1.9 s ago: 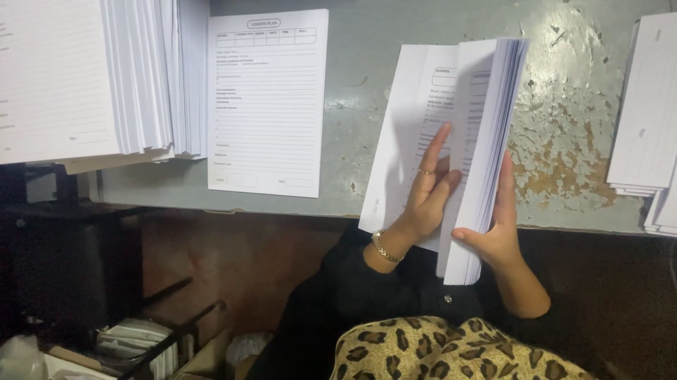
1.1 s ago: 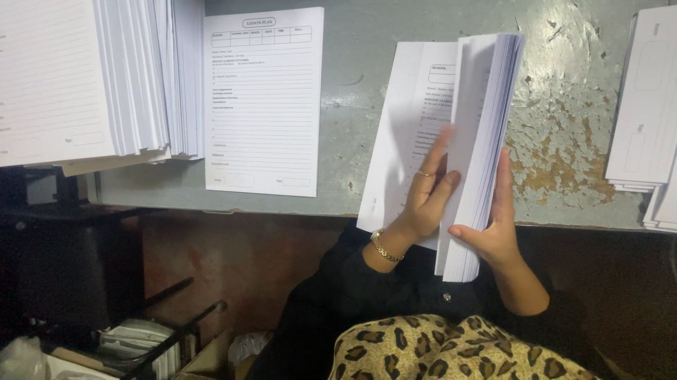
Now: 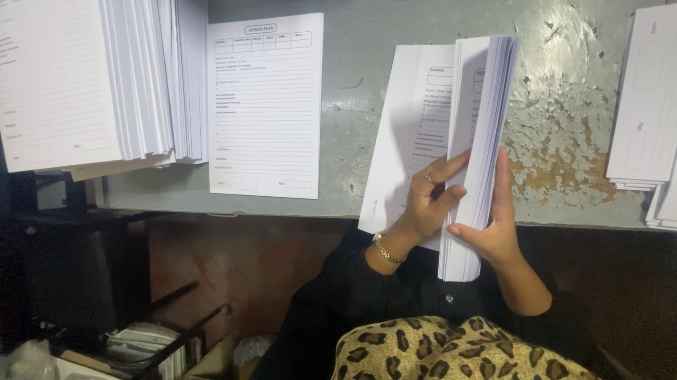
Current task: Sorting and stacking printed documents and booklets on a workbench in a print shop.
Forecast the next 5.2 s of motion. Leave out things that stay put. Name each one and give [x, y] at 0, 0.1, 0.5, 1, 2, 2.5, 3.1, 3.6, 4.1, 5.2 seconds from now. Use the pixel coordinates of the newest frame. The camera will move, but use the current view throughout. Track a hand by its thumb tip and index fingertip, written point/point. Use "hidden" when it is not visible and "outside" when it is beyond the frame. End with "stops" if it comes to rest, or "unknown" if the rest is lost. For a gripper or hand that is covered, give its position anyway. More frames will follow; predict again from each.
bundle of printed lesson plan forms: [476, 157] [476, 157] [475, 158] [476, 157] [473, 158] [472, 158] [472, 158] [471, 159] [480, 161] [464, 179]
left hand: [463, 189]/[473, 149] [463, 186]/[474, 147] [453, 180]/[471, 148] [457, 177]/[458, 132] [468, 186]/[471, 143] [468, 184]/[475, 140] [470, 185]/[474, 138] [465, 182]/[474, 140] [472, 172]/[456, 118] [445, 179]/[427, 121]
right hand: [441, 224]/[506, 146] [439, 224]/[506, 145] [444, 224]/[509, 146] [444, 223]/[511, 147] [443, 223]/[508, 144] [442, 225]/[506, 144] [441, 227]/[506, 146] [444, 228]/[507, 147] [464, 219]/[516, 146] [445, 224]/[503, 146]

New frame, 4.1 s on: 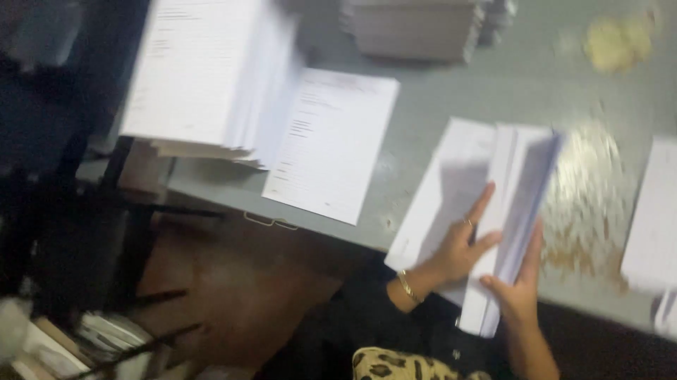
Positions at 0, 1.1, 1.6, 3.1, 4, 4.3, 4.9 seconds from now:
bundle of printed lesson plan forms: [506, 227] [492, 237] [494, 238] [492, 231] [496, 231] stops
left hand: [498, 234]/[490, 188] [475, 233]/[465, 184] [473, 231]/[474, 190] [481, 226]/[499, 217] stops
right hand: [485, 276]/[538, 223] [470, 271]/[529, 216] [473, 267]/[528, 216] [480, 262]/[522, 213] [482, 264]/[528, 213] stops

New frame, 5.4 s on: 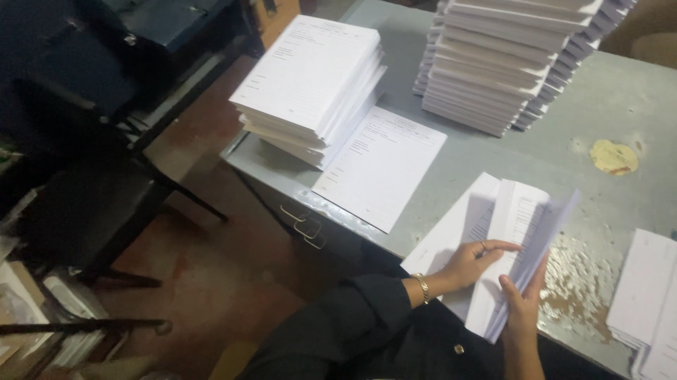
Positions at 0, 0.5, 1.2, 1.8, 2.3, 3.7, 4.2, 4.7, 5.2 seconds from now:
bundle of printed lesson plan forms: [515, 259] [515, 257] [515, 258] [520, 254] [526, 252] [524, 247] stops
left hand: [501, 251]/[518, 249] [501, 249]/[519, 247] [506, 255]/[518, 244] [519, 261]/[514, 238] [515, 249]/[523, 253] [513, 252]/[520, 248] [498, 252]/[511, 245] [512, 249]/[520, 247] [506, 253]/[515, 245]
right hand: [501, 275]/[543, 243] [504, 275]/[547, 247] [503, 276]/[548, 251] [490, 275]/[553, 245] [478, 280]/[549, 244] stops

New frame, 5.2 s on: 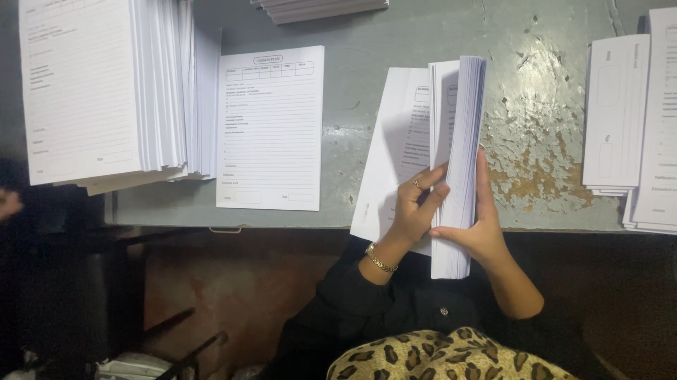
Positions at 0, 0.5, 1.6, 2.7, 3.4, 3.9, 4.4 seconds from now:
left hand: [445, 183]/[453, 164] [437, 181]/[431, 142] [437, 177]/[451, 159] [437, 176]/[452, 158] [438, 178]/[452, 158] [444, 179]/[442, 146] [449, 179]/[450, 153]

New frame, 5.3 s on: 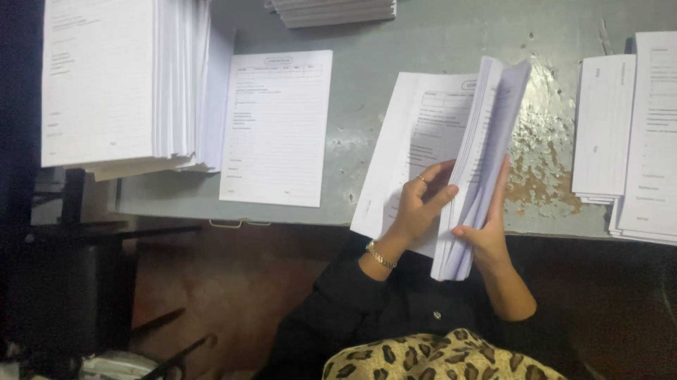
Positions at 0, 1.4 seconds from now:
bundle of printed lesson plan forms: [478, 169] [462, 167]
left hand: [458, 185]/[458, 161] [440, 182]/[456, 163]
right hand: [440, 230]/[508, 152] [428, 232]/[486, 152]

